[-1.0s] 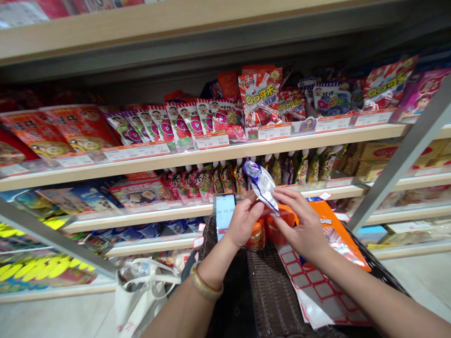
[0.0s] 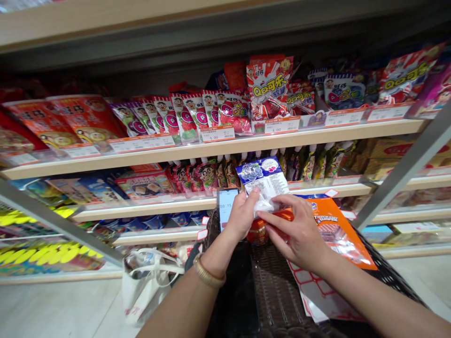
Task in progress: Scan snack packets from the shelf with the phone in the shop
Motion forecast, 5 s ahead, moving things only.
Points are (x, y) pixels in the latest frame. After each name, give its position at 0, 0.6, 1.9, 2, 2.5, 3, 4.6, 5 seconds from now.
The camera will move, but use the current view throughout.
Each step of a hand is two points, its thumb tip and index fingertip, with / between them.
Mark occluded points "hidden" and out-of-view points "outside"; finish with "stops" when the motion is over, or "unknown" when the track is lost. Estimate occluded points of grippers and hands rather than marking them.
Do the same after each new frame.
blue QQ blueberry gummy packet: (263, 183) (260, 184) (261, 183) (261, 183) (260, 183) (261, 183) (266, 175) (337, 120)
left hand: (263, 187)/(269, 186) (250, 182)/(264, 186) stops
right hand: (270, 224)/(259, 216) (273, 223)/(261, 213) (276, 221)/(264, 211) (276, 221)/(264, 212) (276, 221)/(265, 212) (276, 220)/(265, 212) (276, 213)/(279, 186) (358, 140)/(352, 128)

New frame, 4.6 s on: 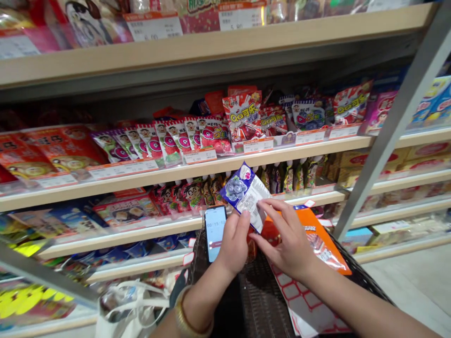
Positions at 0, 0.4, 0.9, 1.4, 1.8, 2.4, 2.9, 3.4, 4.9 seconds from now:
blue QQ blueberry gummy packet: (246, 194) (299, 145) (315, 99) (309, 116) (315, 111) stops
red QQ cola gummy packet: (243, 115) (243, 115) (243, 115) (243, 115) (243, 115) (245, 110) (253, 167) (249, 194) (251, 197)
right hand: (258, 231)/(257, 206) (315, 163)/(310, 152) (326, 111)/(326, 110) (321, 122)/(316, 130) (307, 125)/(301, 119) (258, 137)/(253, 122) (261, 191)/(261, 176) (258, 212)/(256, 192) (261, 213)/(262, 186)

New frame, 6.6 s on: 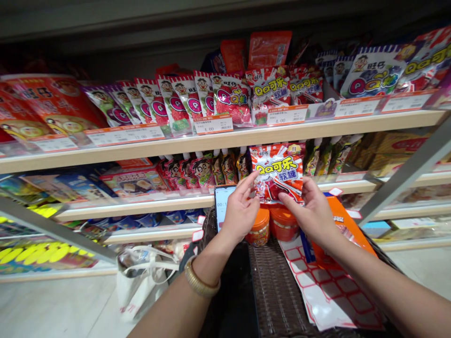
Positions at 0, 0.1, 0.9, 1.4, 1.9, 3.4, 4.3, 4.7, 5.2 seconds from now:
red QQ cola gummy packet: (277, 172) (289, 169) (265, 170) (261, 177) stops
left hand: (263, 197)/(260, 171) (264, 196)/(263, 175) (265, 190)/(268, 182) (249, 182)/(260, 190) (250, 183)/(260, 191) (250, 183)/(262, 189) (250, 183)/(262, 190) (249, 184)/(259, 191) (249, 184)/(258, 192)
right hand: (279, 193)/(286, 184) (283, 189)/(293, 181) (269, 217)/(259, 194) (270, 219)/(259, 201) (270, 217)/(259, 200) stops

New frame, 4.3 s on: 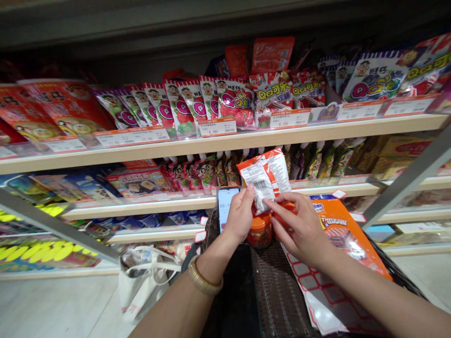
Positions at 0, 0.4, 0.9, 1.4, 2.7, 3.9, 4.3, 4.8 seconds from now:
red QQ cola gummy packet: (264, 178) (264, 179) (264, 179) (264, 178) (324, 81) (308, 89) (310, 87) (316, 88)
red QQ cola gummy packet: (273, 95) (273, 95) (273, 95) (273, 95) (273, 95) (273, 95) (273, 95) (275, 68)
left hand: (253, 185)/(264, 191) (252, 186)/(262, 193) (253, 186)/(261, 194) (253, 186)/(261, 193) (306, 107)/(325, 85) (293, 105)/(297, 107) (261, 100)/(265, 92) (256, 95)/(268, 76)
right hand: (275, 217)/(264, 202) (276, 217)/(264, 201) (276, 217)/(264, 200) (276, 217)/(264, 201) (347, 96)/(349, 94) (326, 96)/(317, 105) (303, 99)/(294, 95) (297, 87)/(288, 64)

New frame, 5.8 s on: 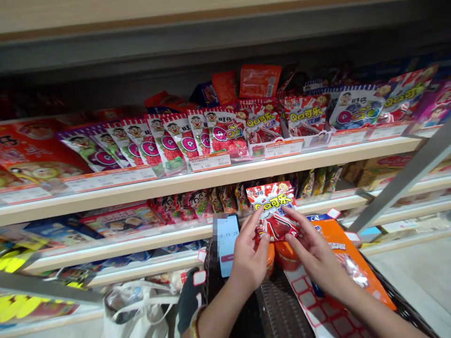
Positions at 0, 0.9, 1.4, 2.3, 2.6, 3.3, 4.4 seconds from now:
red QQ cola gummy packet: (273, 209) (279, 216) (279, 214) (279, 217) (279, 216) (295, 207) (264, 223)
left hand: (269, 233)/(263, 208) (277, 237)/(266, 205) (271, 233)/(266, 201) (272, 235)/(263, 201) (272, 235)/(263, 201) (281, 238)/(276, 216) (250, 223)/(262, 218)
right hand: (285, 233)/(281, 209) (292, 232)/(287, 203) (292, 229)/(295, 195) (292, 232)/(296, 197) (293, 232)/(297, 197) (294, 226)/(300, 216) (276, 268)/(261, 263)

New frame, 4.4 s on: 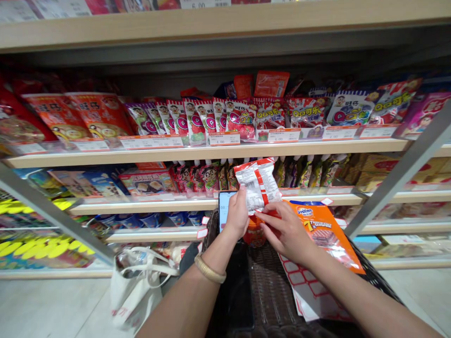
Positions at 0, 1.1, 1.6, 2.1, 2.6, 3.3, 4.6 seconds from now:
red QQ cola gummy packet: (258, 184) (265, 185) (264, 185) (262, 185) (292, 168) (315, 97) (303, 110)
left hand: (247, 182)/(259, 188) (251, 188)/(262, 195) (250, 188)/(263, 194) (250, 187)/(262, 192) (282, 199)/(287, 176) (295, 129)/(301, 120) (287, 117)/(285, 127)
right hand: (263, 224)/(252, 215) (265, 220)/(256, 200) (265, 220)/(258, 198) (266, 220)/(259, 198) (279, 202)/(289, 177) (328, 123)/(334, 115) (309, 125)/(304, 120)

